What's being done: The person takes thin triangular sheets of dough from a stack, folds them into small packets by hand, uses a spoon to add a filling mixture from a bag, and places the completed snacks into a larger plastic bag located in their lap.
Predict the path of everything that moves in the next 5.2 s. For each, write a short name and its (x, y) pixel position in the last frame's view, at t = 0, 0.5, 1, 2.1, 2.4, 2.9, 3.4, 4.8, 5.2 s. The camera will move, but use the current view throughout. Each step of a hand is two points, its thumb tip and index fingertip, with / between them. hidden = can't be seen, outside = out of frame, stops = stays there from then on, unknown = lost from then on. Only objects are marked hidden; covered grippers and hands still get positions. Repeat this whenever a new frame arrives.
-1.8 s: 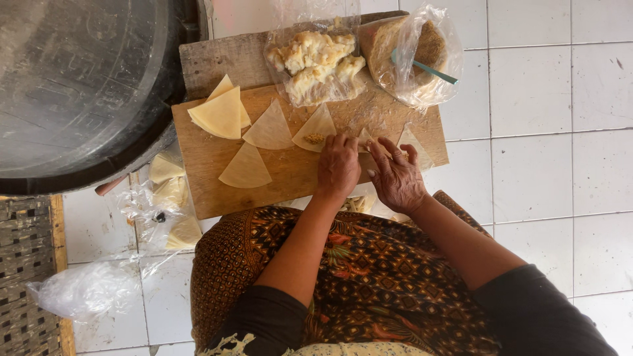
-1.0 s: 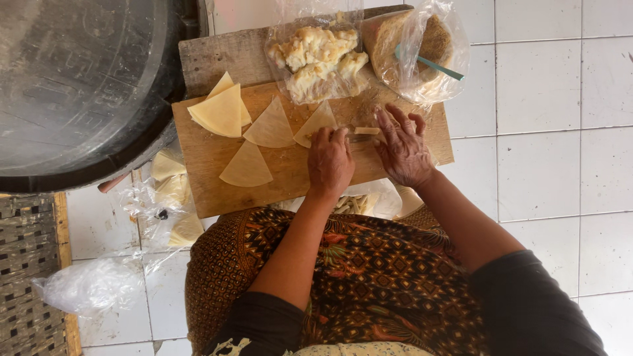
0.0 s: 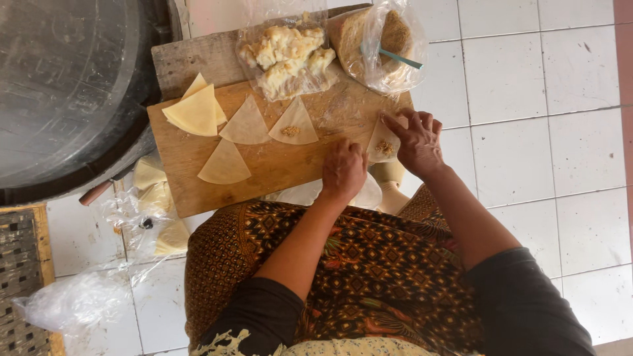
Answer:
triangular dough wrapper: (383, 142) (383, 142) (395, 138) (398, 133) (398, 134) (400, 134) (402, 132) (398, 133) (393, 130)
left hand: (366, 154)/(357, 153) (370, 151)/(364, 150) (377, 148)/(374, 146) (374, 149)/(378, 134) (377, 150)/(384, 139) (376, 151)/(387, 134) (378, 153)/(383, 142) (369, 148)/(372, 144) (370, 148)/(371, 147)
right hand: (416, 140)/(384, 118) (417, 143)/(398, 121) (405, 145)/(408, 144) (397, 162)/(390, 144) (391, 155)/(389, 146) (401, 148)/(397, 141) (396, 156)/(393, 150) (385, 150)/(387, 146) (386, 143)/(382, 144)

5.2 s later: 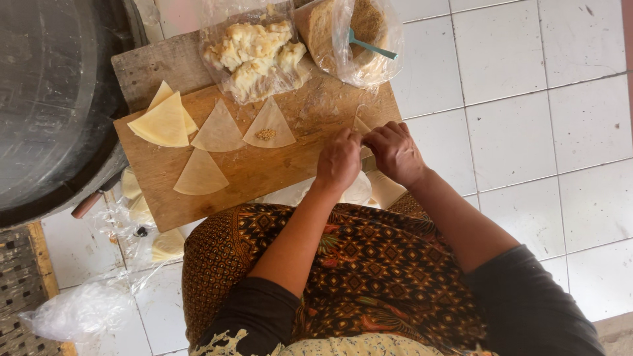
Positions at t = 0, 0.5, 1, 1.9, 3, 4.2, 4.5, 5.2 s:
triangular dough wrapper: (363, 132) (362, 135) (358, 129) (341, 150) hidden hidden hidden hidden
left hand: (354, 145)/(354, 145) (354, 143)/(354, 139) (350, 146)/(352, 127) (334, 144)/(334, 136) (263, 137)/(259, 133) (270, 136)/(274, 123) (273, 142)/(280, 132) (269, 133)/(276, 127)
right hand: (369, 139)/(365, 141) (377, 139)/(368, 129) (361, 141)/(361, 108) (347, 149)/(342, 141) (304, 138)/(308, 132) (290, 149)/(280, 140) (292, 134)/(289, 134) (298, 136)/(290, 131)

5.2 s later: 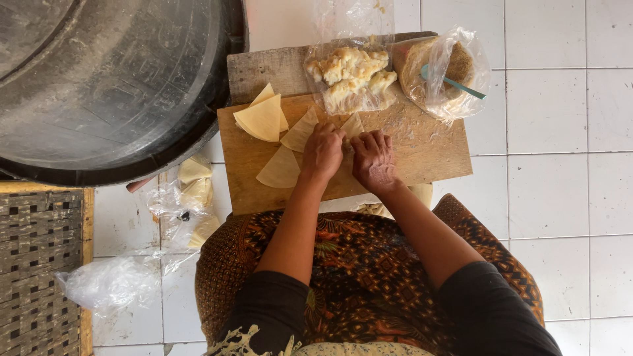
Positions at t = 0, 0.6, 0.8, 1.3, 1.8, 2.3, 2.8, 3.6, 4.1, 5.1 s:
triangular dough wrapper: (351, 132) (352, 134) (352, 131) (351, 133) (353, 129) (354, 128) (351, 122) (354, 152) (352, 149) (378, 208)
left hand: (335, 140)/(342, 136) (336, 138)/(341, 134) (340, 143)/(342, 141) (337, 135)/(343, 131) (346, 155)/(344, 131) (345, 150)/(347, 129) (342, 130)/(345, 116) (341, 152)/(341, 155) (340, 151)/(340, 151) (359, 262)/(352, 251)
right hand: (360, 148)/(354, 141) (355, 139)/(359, 141) (361, 147)/(356, 145) (355, 137)/(357, 137) (354, 161)/(358, 135) (354, 154)/(357, 132) (356, 139)/(360, 117) (365, 155)/(360, 148) (355, 152)/(357, 130) (385, 215)/(385, 204)

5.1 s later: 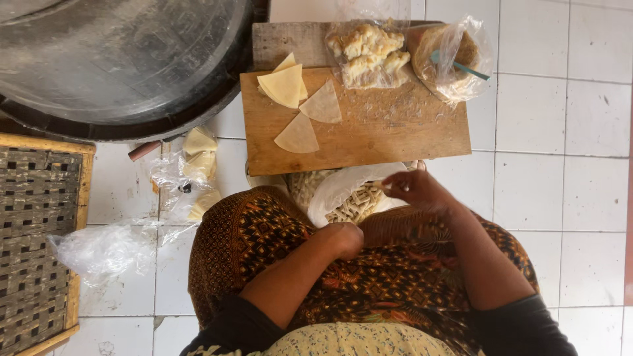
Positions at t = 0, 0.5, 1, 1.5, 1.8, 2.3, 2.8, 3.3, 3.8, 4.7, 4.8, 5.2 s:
triangular dough wrapper: (381, 185) (374, 182) (366, 182) hidden hidden hidden hidden hidden hidden hidden hidden hidden
triangular dough wrapper: (298, 135) (298, 135) (298, 135) (298, 135) (298, 135) (298, 135) (298, 135) (298, 135) (298, 135) (298, 135) (298, 135) (315, 131)
teal plastic spoon: (459, 66) (459, 66) (459, 66) (459, 66) (459, 66) (471, 72) (456, 70) (465, 74) (475, 73) (342, 104) (343, 104) (348, 104)
left hand: (359, 235)/(351, 226) (366, 179)/(367, 180) (367, 178)/(364, 180) (310, 113)/(303, 109) (306, 113)/(298, 112) (311, 112)/(309, 109) (327, 113)/(322, 111) (351, 131)/(342, 125) (294, 146)/(281, 137) (287, 140)/(278, 130) (289, 140)/(280, 132) (312, 138)/(307, 137)
right hand: (387, 191)/(386, 183) (375, 184)/(371, 178) (376, 186)/(371, 179) (379, 123)/(380, 120) (379, 93)/(380, 79) (476, 91)/(483, 87) (470, 86)/(470, 81) (489, 89)/(486, 84) (503, 94)/(497, 88) (367, 111)/(366, 103) (368, 111)/(366, 103) (373, 110)/(370, 104)

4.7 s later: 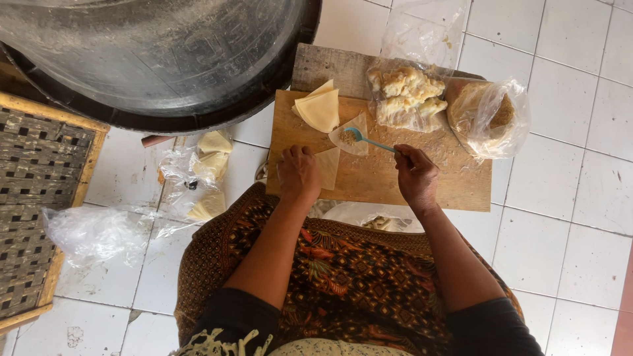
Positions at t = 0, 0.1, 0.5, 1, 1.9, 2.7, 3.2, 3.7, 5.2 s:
triangular dough wrapper: (325, 168) (325, 168) (350, 171) (372, 192) (393, 188) (393, 189) (394, 178) (388, 176) (394, 185)
teal plastic spoon: (374, 143) (375, 144) (379, 143) (378, 143) (412, 186) (506, 149) (486, 129) stops
left hand: (311, 165)/(303, 154) (312, 166)/(304, 156) (336, 169)/(331, 167) (369, 187)/(363, 178) (368, 177)/(369, 177) (366, 178)/(364, 177) (376, 184)/(366, 179) (373, 186)/(363, 184) (369, 178)/(368, 178)
right hand: (397, 155)/(397, 146) (398, 156)/(398, 147) (402, 155)/(400, 148) (401, 154)/(401, 147) (441, 197)/(441, 188) (531, 179)/(526, 174) (450, 138)/(438, 113) (434, 145)/(413, 140) (394, 199)/(397, 197)

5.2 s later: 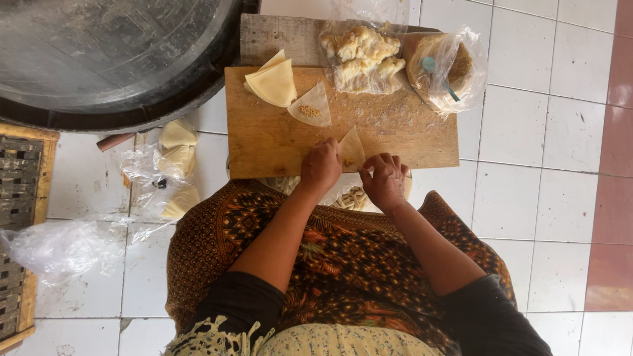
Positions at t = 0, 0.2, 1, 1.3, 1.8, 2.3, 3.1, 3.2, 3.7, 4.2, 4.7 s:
triangular dough wrapper: (351, 152) (352, 152) (349, 150) (351, 151) (352, 147) (352, 149) (352, 144) (354, 156) (356, 138) (367, 135) hidden
left hand: (336, 152)/(335, 153) (344, 149)/(341, 149) (342, 160)/(347, 160) (345, 168)/(343, 163) (338, 159)/(340, 161) (337, 149)/(345, 152) (342, 168)/(342, 145) (341, 169)/(343, 141) (343, 149)/(346, 127) (304, 123)/(306, 114) (293, 116)/(285, 114)
right hand: (364, 170)/(367, 168) (363, 165)/(367, 165) (354, 167)/(352, 166) (360, 160)/(361, 158) (356, 169)/(355, 164) (356, 156)/(359, 159) (356, 171)/(357, 145) (353, 166)/(364, 138) (356, 145)/(365, 119) (365, 136)/(369, 135) (355, 147)/(359, 146)

